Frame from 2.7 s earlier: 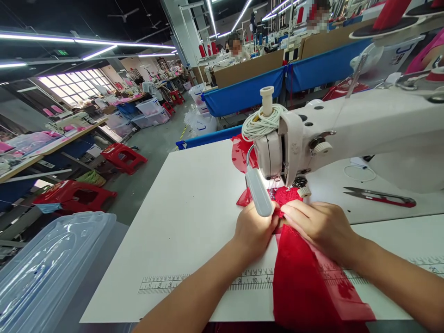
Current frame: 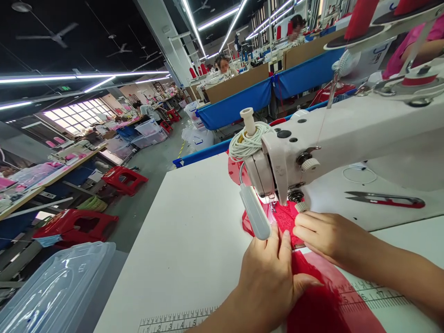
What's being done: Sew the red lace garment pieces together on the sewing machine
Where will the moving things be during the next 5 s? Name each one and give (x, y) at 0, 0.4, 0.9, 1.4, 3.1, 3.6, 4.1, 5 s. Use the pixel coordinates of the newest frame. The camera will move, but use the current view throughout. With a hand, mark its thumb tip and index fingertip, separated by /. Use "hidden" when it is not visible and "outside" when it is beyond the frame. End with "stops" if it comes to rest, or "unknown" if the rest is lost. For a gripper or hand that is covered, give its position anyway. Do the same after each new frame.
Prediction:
red lace garment piece: (283, 220) (282, 218) (281, 215) (279, 214) (272, 207) (268, 203) (267, 202) (231, 201)
left hand: (328, 286)/(288, 237) (324, 283)/(285, 232) (317, 273)/(281, 226) (317, 271)/(282, 226) (315, 269)/(279, 221) (312, 267)/(281, 222) (284, 249)/(280, 219) (217, 204)/(211, 198)
right hand: (307, 233)/(309, 248) (298, 234)/(307, 245) (299, 224)/(300, 235) (299, 221)/(294, 227) unknown

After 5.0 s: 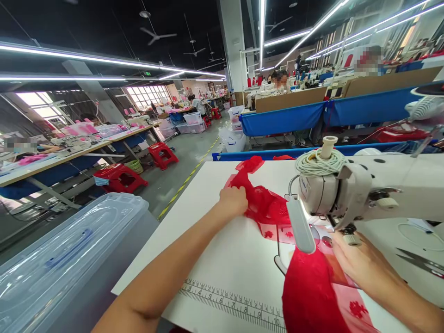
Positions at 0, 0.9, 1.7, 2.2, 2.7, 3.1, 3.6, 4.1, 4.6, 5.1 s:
red lace garment piece: (264, 205) (268, 195) stops
red lace garment piece: (318, 301) (318, 301) (361, 300) (382, 329) (359, 319) (336, 321) (345, 325) (348, 325) (329, 315) (322, 314)
left hand: (249, 203)/(243, 196) (263, 230)/(269, 223) outside (352, 310)/outside outside (341, 272)/(318, 273) (325, 277)/(320, 261) (330, 298)/(326, 300) (281, 262)/(289, 260) (306, 259)/(305, 268)
right hand: (337, 240)/(323, 244) (356, 237)/(339, 230) outside unknown

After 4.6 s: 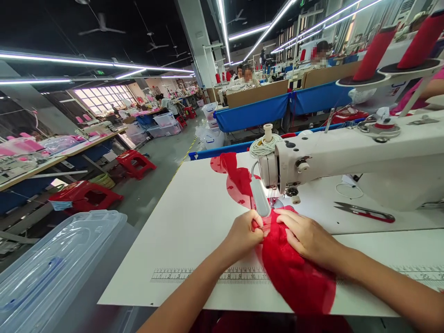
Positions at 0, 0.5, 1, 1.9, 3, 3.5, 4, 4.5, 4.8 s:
red lace garment piece: (295, 265) (290, 264) (290, 261) (292, 263) (293, 262) (292, 256) (299, 254) (298, 252) (299, 250)
left hand: (252, 233)/(257, 230) (271, 226)/(271, 233) (265, 228)/(273, 222) (267, 227)/(271, 223) (267, 225)/(272, 217) (267, 222)/(272, 226) (289, 249)/(279, 223) (286, 255)/(278, 219) (284, 246)/(277, 216)
right hand: (289, 230)/(275, 225) (293, 228)/(274, 222) (294, 223)/(276, 221) (293, 221)/(281, 224) (291, 217)/(277, 217) (289, 221)/(281, 222) (294, 225)/(284, 228) (294, 223)/(285, 223) (292, 218)/(284, 221)

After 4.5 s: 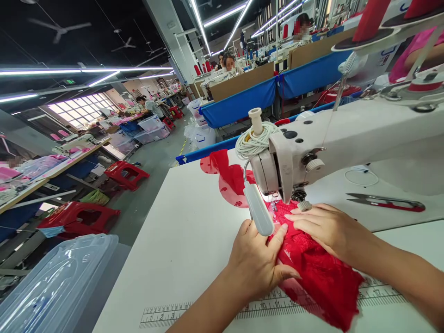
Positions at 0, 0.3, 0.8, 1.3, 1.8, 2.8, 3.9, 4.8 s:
red lace garment piece: (314, 264) (314, 260) (312, 255) (312, 254) (309, 252) (305, 248) (301, 241) (297, 239)
red lace garment piece: hidden (346, 332) (346, 332) (346, 332) (346, 332) (346, 332) (346, 332) outside
left hand: (303, 284)/(284, 227) (298, 269)/(282, 222) (303, 276)/(286, 230) (299, 264)/(285, 227) (303, 273)/(282, 225) (300, 272)/(284, 225) (289, 252)/(279, 219) (286, 250)/(275, 274)
right hand: (304, 230)/(293, 230) (302, 223)/(291, 227) (299, 223)/(284, 221) (312, 226)/(299, 237) (316, 227)/(298, 236) (303, 226)/(286, 227) (311, 214)/(287, 211) (341, 277)/(328, 266)

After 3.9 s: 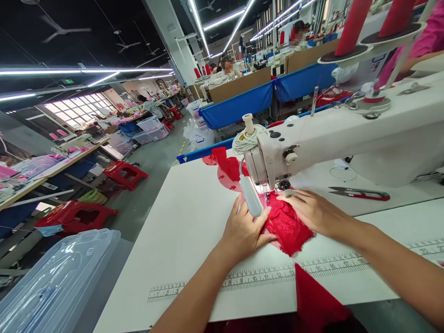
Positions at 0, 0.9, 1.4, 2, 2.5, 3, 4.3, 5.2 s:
red lace garment piece: (286, 224) (281, 219) (281, 219) (281, 219) (283, 223) (278, 222) (285, 225) (278, 208)
red lace garment piece: (319, 301) (295, 312) (290, 293) (339, 296) (328, 276) stops
left hand: (278, 236)/(270, 209) (273, 231)/(264, 250) (274, 220)/(264, 240) (275, 243)/(283, 246) (277, 245)/(288, 247) (287, 246)/(288, 254) (278, 233)/(281, 230) (269, 209)/(260, 212)
right hand: (297, 205)/(277, 202) (318, 252)/(308, 245) unknown

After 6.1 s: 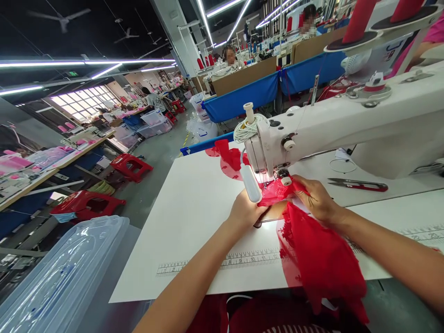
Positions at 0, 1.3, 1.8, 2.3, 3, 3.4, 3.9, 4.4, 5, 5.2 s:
red lace garment piece: (277, 191) (282, 206) (283, 207) (282, 205) (282, 204) (281, 203) (281, 202) (282, 203) (276, 196) (276, 195)
left hand: (268, 203)/(259, 204) (262, 210)/(271, 203) (261, 211)/(271, 202) (259, 209)/(270, 201) (257, 211)/(268, 199) (256, 210)/(268, 202) (264, 212)/(268, 200) (263, 208)/(272, 208) (267, 197)/(265, 211) (269, 208)/(274, 211)
right hand: (288, 185)/(284, 189) (294, 197)/(299, 205) (297, 194)/(293, 204) (299, 191)/(289, 202) (294, 189)/(296, 203) (291, 191)/(289, 201) (290, 189)/(286, 199) (298, 195)/(286, 196) (283, 202)/(273, 198) (280, 201)/(280, 205)

